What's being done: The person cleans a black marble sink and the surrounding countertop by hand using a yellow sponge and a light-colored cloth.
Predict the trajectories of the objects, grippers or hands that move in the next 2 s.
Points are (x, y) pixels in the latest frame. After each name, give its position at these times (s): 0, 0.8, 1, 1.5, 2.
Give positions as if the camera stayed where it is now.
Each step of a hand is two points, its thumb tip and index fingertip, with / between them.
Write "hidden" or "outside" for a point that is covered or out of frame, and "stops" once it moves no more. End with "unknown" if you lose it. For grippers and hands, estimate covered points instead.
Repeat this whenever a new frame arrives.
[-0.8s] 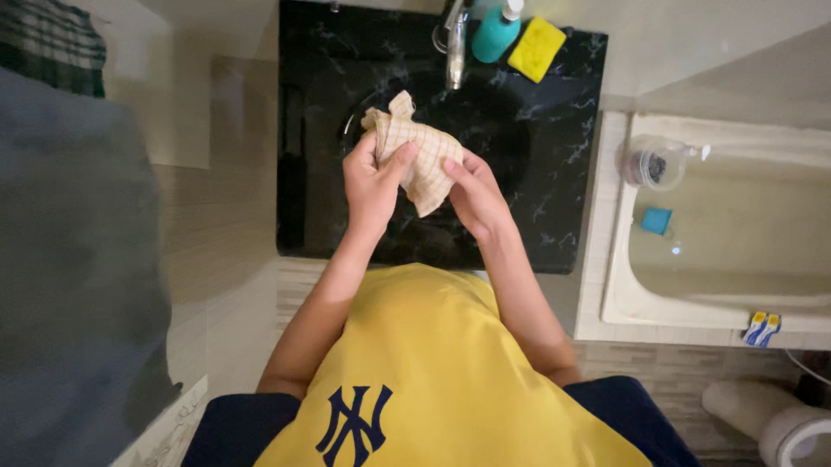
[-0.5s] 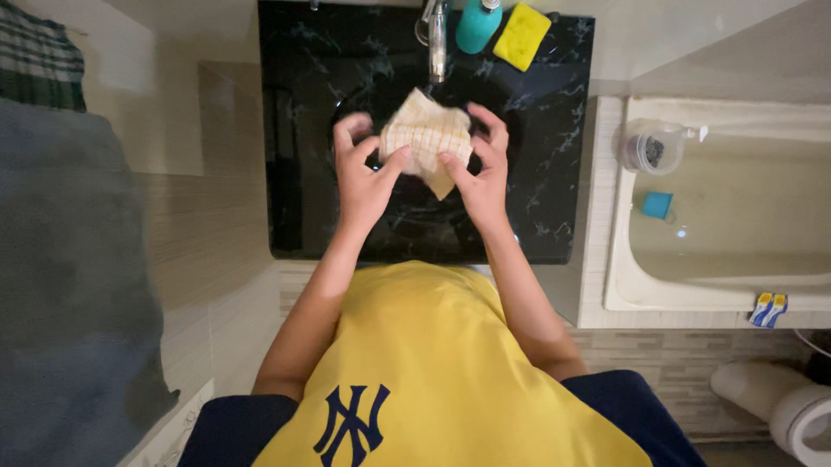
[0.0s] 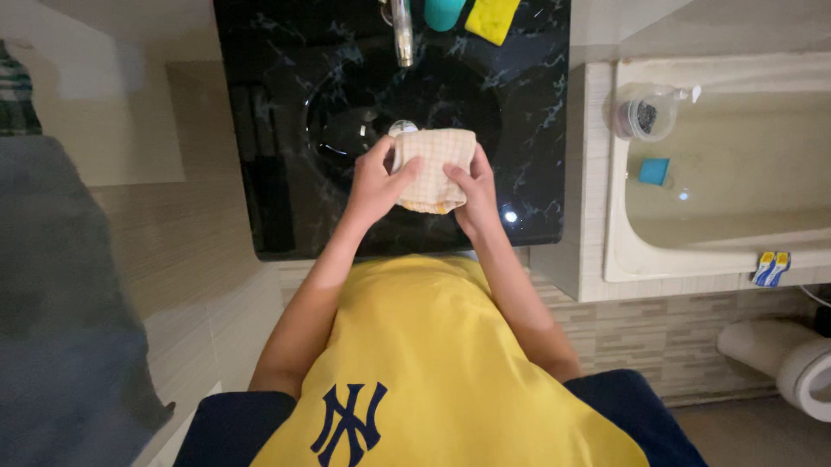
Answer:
light-colored checked cloth: (434, 169) (538, 121) (545, 108) (514, 140) (517, 111)
left hand: (416, 158)/(406, 147) outside outside (381, 91)/(385, 96) (483, 105)/(485, 92)
right hand: (450, 165)/(457, 138) (501, 138)/(511, 129) (494, 121)/(516, 105) (463, 167)/(486, 145) (459, 149)/(486, 122)

